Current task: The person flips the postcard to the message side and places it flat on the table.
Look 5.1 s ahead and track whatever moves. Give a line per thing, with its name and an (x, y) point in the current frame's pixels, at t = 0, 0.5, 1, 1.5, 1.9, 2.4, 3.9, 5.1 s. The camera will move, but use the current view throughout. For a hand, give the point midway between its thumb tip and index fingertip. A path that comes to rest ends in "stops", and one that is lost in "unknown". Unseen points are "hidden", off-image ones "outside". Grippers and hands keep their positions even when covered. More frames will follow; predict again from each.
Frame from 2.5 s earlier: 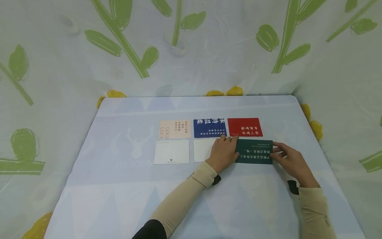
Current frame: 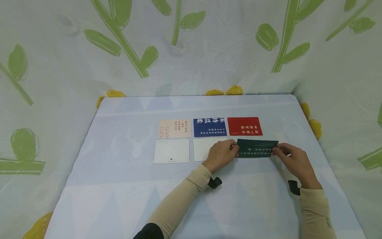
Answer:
dark green postcard with white back: (257, 149) (256, 146) (255, 143) (255, 143) (254, 143) (252, 143) (248, 146) (250, 147)
left hand: (237, 147) (237, 144) (237, 143) (237, 142) (237, 142) (235, 144) (234, 150) (213, 139)
right hand: (273, 149) (272, 148) (273, 145) (276, 143) (274, 144) (271, 144) (265, 150) (263, 135)

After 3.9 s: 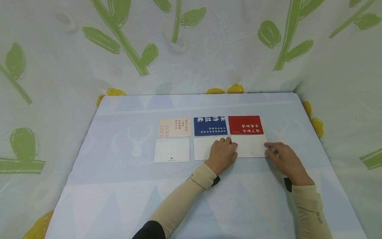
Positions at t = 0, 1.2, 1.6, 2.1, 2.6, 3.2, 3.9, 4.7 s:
left hand: (235, 149) (214, 138) (190, 130) (173, 127) (165, 125) stops
right hand: (266, 150) (264, 134) (245, 132) (217, 136) (203, 132) (193, 126) (185, 123) (183, 125)

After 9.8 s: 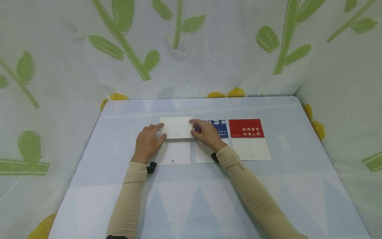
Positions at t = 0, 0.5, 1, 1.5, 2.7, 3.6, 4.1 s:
pale pink postcard with white back: (175, 127) (175, 129) (175, 130) (175, 131) (167, 131) stops
left hand: (163, 130) (161, 131) (162, 132) (163, 134) (166, 131) (186, 129) (193, 129)
right hand: (190, 127) (187, 129) (187, 131) (188, 131) (206, 124) (223, 125) (229, 127)

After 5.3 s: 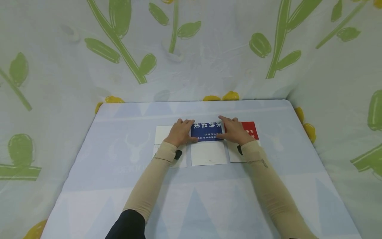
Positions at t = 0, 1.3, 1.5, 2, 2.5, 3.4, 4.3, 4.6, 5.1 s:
left hand: (195, 131) (195, 130) (196, 130) (196, 130) (195, 129) (191, 123) (192, 127) stops
right hand: (217, 127) (215, 127) (215, 127) (220, 126) (221, 129) (222, 129) (223, 127) (224, 127) (225, 121)

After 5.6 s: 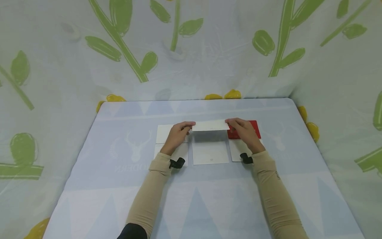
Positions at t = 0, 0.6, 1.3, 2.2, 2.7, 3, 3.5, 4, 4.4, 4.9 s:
left hand: (192, 125) (192, 124) (194, 127) (194, 131) (194, 131) (194, 131) (194, 132) (194, 131) (194, 130) (201, 128)
right hand: (226, 121) (224, 123) (223, 126) (221, 131) (220, 132) (219, 133) (220, 133) (220, 132) (226, 130) (238, 125)

